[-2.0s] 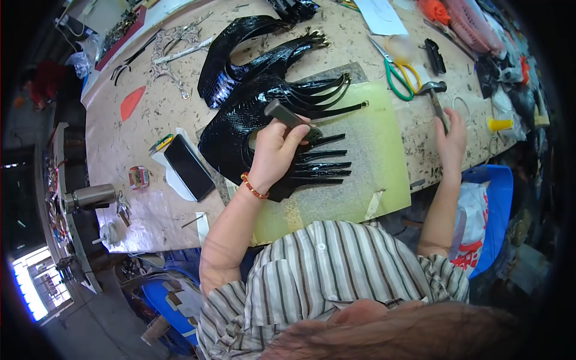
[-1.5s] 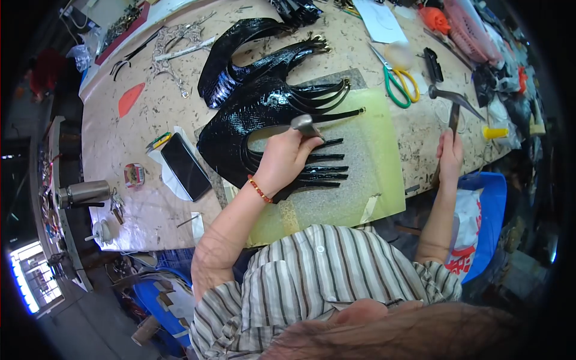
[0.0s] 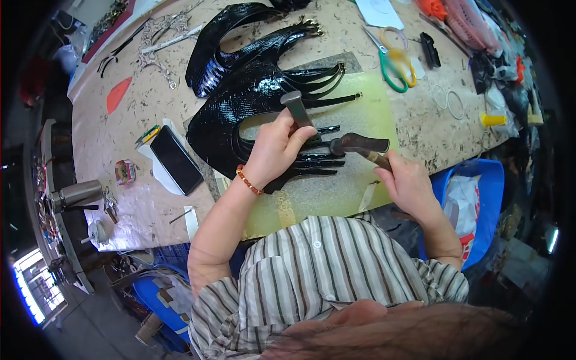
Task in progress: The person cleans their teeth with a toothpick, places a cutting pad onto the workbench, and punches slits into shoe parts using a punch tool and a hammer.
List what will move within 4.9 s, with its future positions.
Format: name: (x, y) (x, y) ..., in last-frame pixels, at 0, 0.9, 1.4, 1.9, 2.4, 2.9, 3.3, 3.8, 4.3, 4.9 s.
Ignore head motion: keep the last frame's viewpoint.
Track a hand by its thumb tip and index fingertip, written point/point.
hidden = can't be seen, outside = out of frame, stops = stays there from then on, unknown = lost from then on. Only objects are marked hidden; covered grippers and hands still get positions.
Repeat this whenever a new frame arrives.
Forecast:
green steel punch tool: (299, 112) (325, 133) (267, 103) (316, 130) (325, 138) (323, 140) (270, 107) (310, 136) (318, 143) (299, 131)
hammer with wooden handle: (373, 155) (518, 154) (373, 171) (376, 168) (377, 165) (412, 153) (373, 181) (377, 176) (373, 172) (400, 178)
left hand: (310, 130)/(303, 124) (324, 145)/(311, 140) (277, 106)/(279, 108) (323, 147)/(313, 133) (325, 156)/(317, 146) (320, 148)/(310, 137) (279, 110)/(280, 112) (320, 155)/(310, 143) (322, 160)/(310, 151) (309, 147)/(294, 136)
right hand: (377, 170)/(391, 165) (483, 166)/(470, 151) (382, 184)/(398, 180) (382, 183)/(396, 179) (387, 179)/(399, 174) (418, 173)/(430, 170) (381, 191)/(396, 187) (382, 189)/(396, 184) (382, 185)/(395, 181) (407, 192)/(417, 184)

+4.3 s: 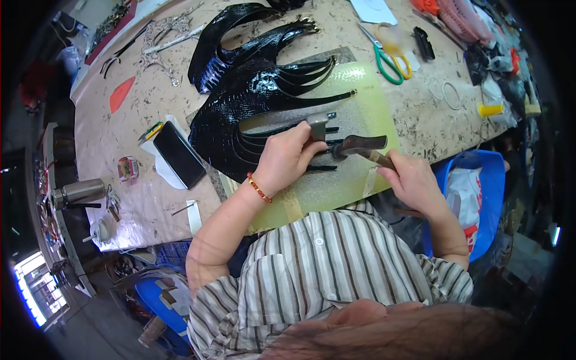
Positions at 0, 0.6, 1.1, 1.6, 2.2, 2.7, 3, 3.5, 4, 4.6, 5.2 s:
green steel punch tool: (318, 130) (299, 119) (297, 120) (317, 129) (224, 151) (115, 177) (112, 175) (256, 192) (191, 234) (172, 208) (158, 248)
hammer with wooden handle: (373, 154) (402, 148) (370, 169) (372, 164) (377, 140) (379, 137) (380, 138) (380, 151) (362, 115) (348, 122) (354, 127)
long white strip: (195, 221) (195, 221) (195, 221) (195, 221) (195, 221) (195, 221) (195, 221) (195, 221) (195, 221) (195, 221) (186, 296)
left hand: (322, 146)/(311, 138) (309, 133)/(294, 124) (310, 132)/(295, 117) (322, 144)/(308, 138) (241, 162)/(234, 150) (116, 175)/(116, 180) (114, 171)/(112, 180) (270, 198)/(271, 192) (209, 230)/(205, 229) (176, 209)/(173, 213) (164, 239)/(161, 241)
right hand: (382, 170)/(395, 166) (407, 172)/(416, 164) (383, 184)/(398, 175) (386, 179)/(401, 171) (381, 163)/(392, 159) (382, 161)/(393, 160) (381, 161)/(392, 159) (384, 175)/(394, 171) (372, 139)/(374, 128) (329, 152)/(325, 148) (249, 213)/(237, 212)

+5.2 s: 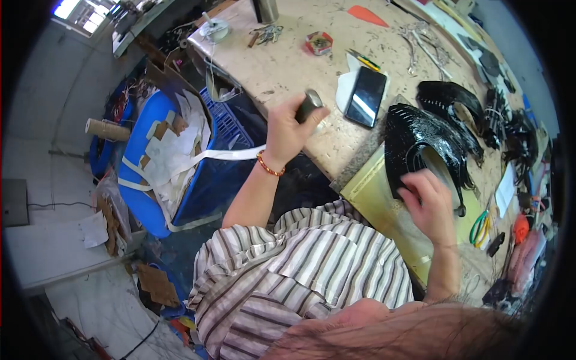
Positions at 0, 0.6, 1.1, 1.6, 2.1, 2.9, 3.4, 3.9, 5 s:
green steel punch tool: (307, 106) (303, 118) (263, 31) (285, 27) (381, 109) (385, 191) (392, 194) (410, 193) (408, 191)
long white strip: (239, 155) (228, 146) (250, 79) (279, 50) (261, 63) stops
thin metal pin: hidden (334, 110) (485, 149) (482, 238) (497, 246) (534, 211) hidden hidden hidden
left hand: (326, 111)/(316, 107) (315, 126)/(305, 114) (272, 40)/(264, 37) (293, 34)/(282, 34) (389, 119)/(392, 111) (388, 189)/(394, 182) (394, 193)/(401, 186) (411, 192)/(419, 185) (403, 193)/(414, 184)
right hand: (405, 191)/(408, 182) (332, 111)/(330, 109) (484, 142)/(475, 145) (489, 234)/(483, 234) (509, 250)/(505, 245) (538, 213)/(535, 211) (535, 215)/(535, 215) (452, 262)/(459, 251) (447, 243)/(457, 240)

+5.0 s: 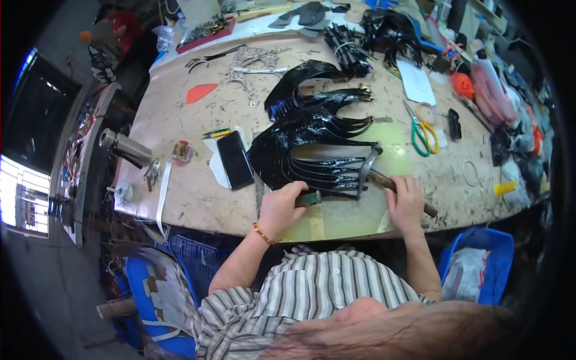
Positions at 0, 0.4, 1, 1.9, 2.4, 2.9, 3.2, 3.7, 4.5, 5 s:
green steel punch tool: (306, 199) (301, 191) (321, 165) (332, 172) (339, 178) (294, 154) (327, 197) (314, 166) (328, 171) (334, 179)
hammer with wooden handle: (384, 181) (384, 177) (378, 207) (399, 201) (403, 189) (404, 181) (392, 184) (390, 183) (378, 223) (379, 227)
left hand: (306, 204)/(305, 190) (307, 197)/(301, 188) (332, 172)/(334, 170) (336, 185)/(332, 181) (339, 189)/(336, 181) (312, 177)/(311, 167) (318, 197)/(326, 183) (320, 177)/(317, 179) (340, 184)/(338, 178) (340, 195)/(335, 189)
right hand: (389, 191)/(394, 180) (389, 185)/(394, 175) (381, 214)/(392, 209) (397, 208)/(403, 204) (397, 197)/(403, 192) (407, 191)/(412, 184) (396, 193)/(402, 186) (396, 193)/(402, 185) (383, 226)/(391, 220) (381, 230)/(388, 219)

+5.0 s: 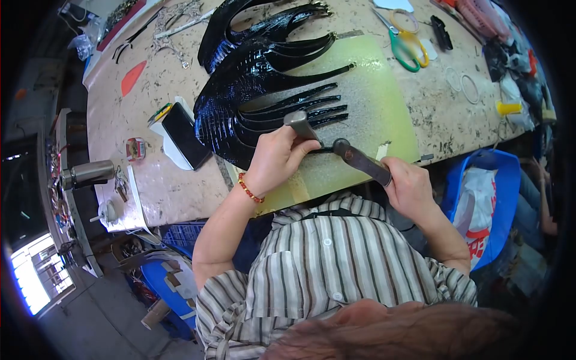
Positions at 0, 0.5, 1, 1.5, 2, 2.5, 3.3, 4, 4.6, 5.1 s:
green steel punch tool: (302, 127) (322, 140) (264, 113) (267, 137) (118, 86) (140, 78) (280, 35) outside (290, 125) (280, 107)
hammer with wooden handle: (375, 169) (529, 161) (426, 107) (426, 104) (426, 104) (424, 102) (426, 104) (426, 103) (397, 87) (347, 107)
glossy black shoe upper with many straps: (221, 103) (221, 103) (221, 103) (220, 100) (108, 60) (126, 80) (130, 107) stops
glossy black shoe upper with forked strap: (215, 43) (215, 43) (215, 43) (215, 43) (215, 43) (215, 43) (215, 39) (229, 23) (207, 105) (205, 115)
left hand: (315, 145)/(307, 139) (324, 155)/(319, 144) (267, 113)/(275, 113) (270, 165)/(259, 102) (141, 94)/(119, 82) (148, 78)/(142, 79) (287, 43)/(266, 16) outside (288, 138)/(288, 119) (283, 118)/(267, 107)
right hand: (378, 178)/(385, 164) (502, 181)/(482, 150) (427, 123)/(430, 118) (428, 112)/(434, 106) (427, 110)/(433, 106) (428, 112)/(433, 106) (429, 114)/(435, 107) (429, 114)/(435, 106) (394, 99)/(398, 88) (352, 118)/(362, 109)

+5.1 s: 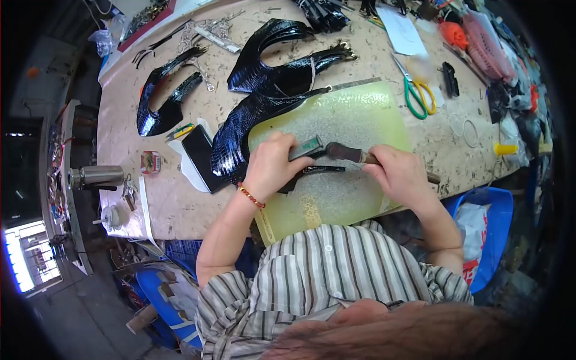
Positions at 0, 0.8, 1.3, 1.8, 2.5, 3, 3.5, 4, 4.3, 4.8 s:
green steel punch tool: (304, 148) (297, 136) (298, 136) (325, 144) (279, 128) (315, 144) (329, 155) (284, 131) (255, 130) (276, 183)
hammer with wooden handle: (364, 157) (375, 160) (378, 160) (391, 138) (372, 174) (374, 172) (379, 162) (424, 147) (434, 143) (429, 143)
left hand: (306, 160)/(293, 147) (309, 146)/(303, 144) (310, 147)/(305, 145) (320, 155)/(316, 149) (293, 136)/(293, 134) (317, 162)/(314, 150) (323, 168)/(318, 160) (292, 139)/(295, 137) (268, 138)/(267, 128) (270, 185)/(272, 172)
right hand: (368, 168)/(377, 160) (373, 170)/(384, 164) (375, 168)/(386, 163) (393, 152)/(395, 141) (375, 186)/(387, 180) (376, 186)/(388, 179) (384, 177)/(392, 171) (421, 160)/(424, 158) (434, 151)/(438, 146) (430, 152)/(437, 147)

